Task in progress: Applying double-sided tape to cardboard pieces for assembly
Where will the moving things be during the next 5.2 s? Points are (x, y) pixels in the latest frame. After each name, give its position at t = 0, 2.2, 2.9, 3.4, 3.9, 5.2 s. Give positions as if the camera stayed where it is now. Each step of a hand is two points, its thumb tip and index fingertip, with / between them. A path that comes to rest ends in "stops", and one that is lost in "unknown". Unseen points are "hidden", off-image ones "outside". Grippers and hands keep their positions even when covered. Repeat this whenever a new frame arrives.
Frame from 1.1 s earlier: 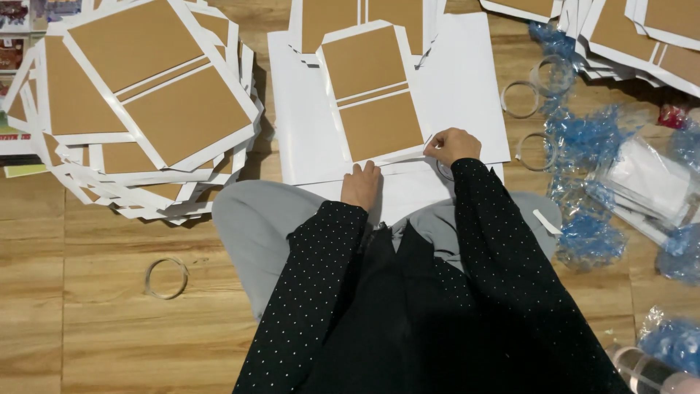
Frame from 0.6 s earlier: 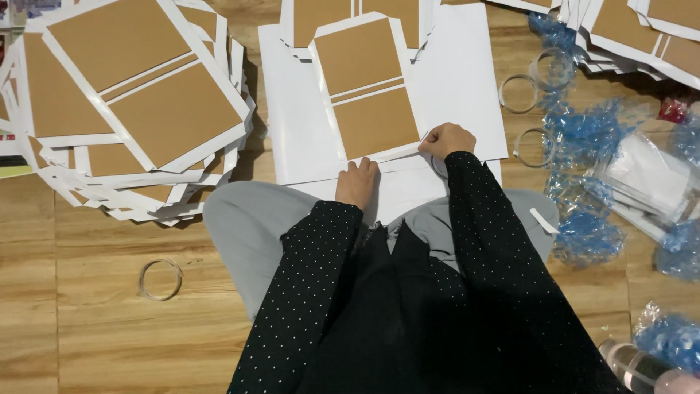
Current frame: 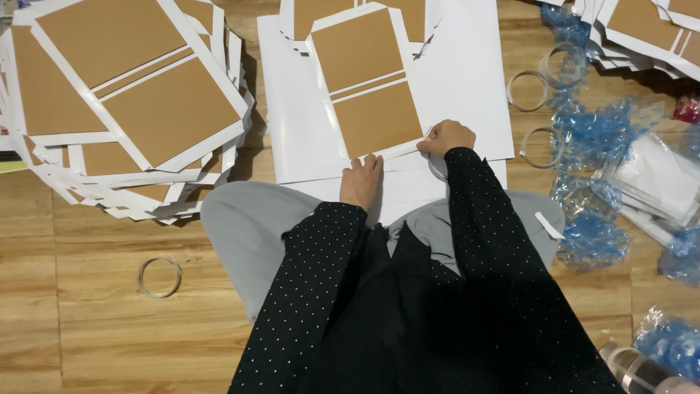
brown cardboard cover with white border: (367, 85) (369, 90) (372, 88) (371, 89) (369, 91) (130, 105)
white double-sided tape roll: (440, 165) (444, 164) (449, 164) (485, 99) (423, 173) (416, 202)
left hand: (366, 176)/(378, 159) outside (412, 163)/(423, 148) (407, 166)/(421, 145) (337, 132)/(327, 116) (197, 147)/(158, 131)
right hand: (421, 148)/(431, 148) (426, 149)/(432, 148) (430, 149)/(433, 148) (495, 45)/(496, 49) (406, 119)/(418, 132) (415, 153)/(423, 142)

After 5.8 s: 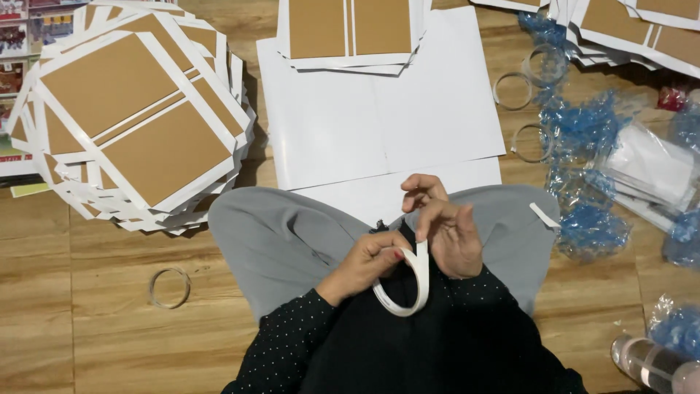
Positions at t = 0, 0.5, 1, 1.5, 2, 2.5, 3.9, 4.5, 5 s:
white double-sided tape roll: (400, 282) (393, 243) (383, 267) (395, 229) (415, 213) (448, 179) (432, 167) (406, 212) (376, 198)
brown cardboard cover with white border: (349, 23) (349, 23) (349, 23) (349, 23) (349, 23) (349, 23) (377, 126) stops
left hand: (404, 246)/(411, 256) (378, 217)/(386, 225) (388, 236)/(387, 232) (387, 192)/(393, 197) (409, 187)/(403, 185) (356, 108)/(351, 98) (403, 166)/(402, 163) (372, 198)/(366, 199) (328, 178)/(329, 174)
right hand: (477, 207)/(422, 239) (431, 219)/(411, 196) (449, 206)/(413, 202) (408, 216)/(401, 200) (406, 191)/(406, 184) (442, 137)/(436, 137) (445, 143)/(438, 142) (395, 192)/(397, 187) (357, 178)/(360, 178)

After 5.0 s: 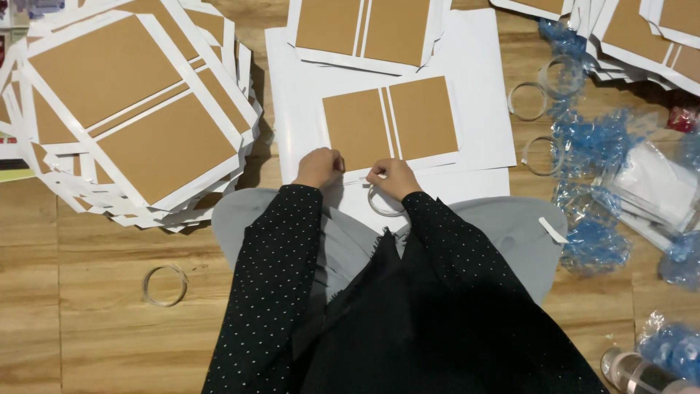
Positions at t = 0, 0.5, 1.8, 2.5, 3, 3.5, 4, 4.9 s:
white double-sided tape roll: (387, 198) (371, 200) (366, 194) (473, 173) (478, 181) (475, 180) (475, 179) hidden
right hand: (369, 177)/(372, 176) (350, 175)/(354, 177) (351, 175)/(358, 178) (446, 157)/(455, 155) (458, 162)/(464, 159) (461, 159)/(463, 157) stops

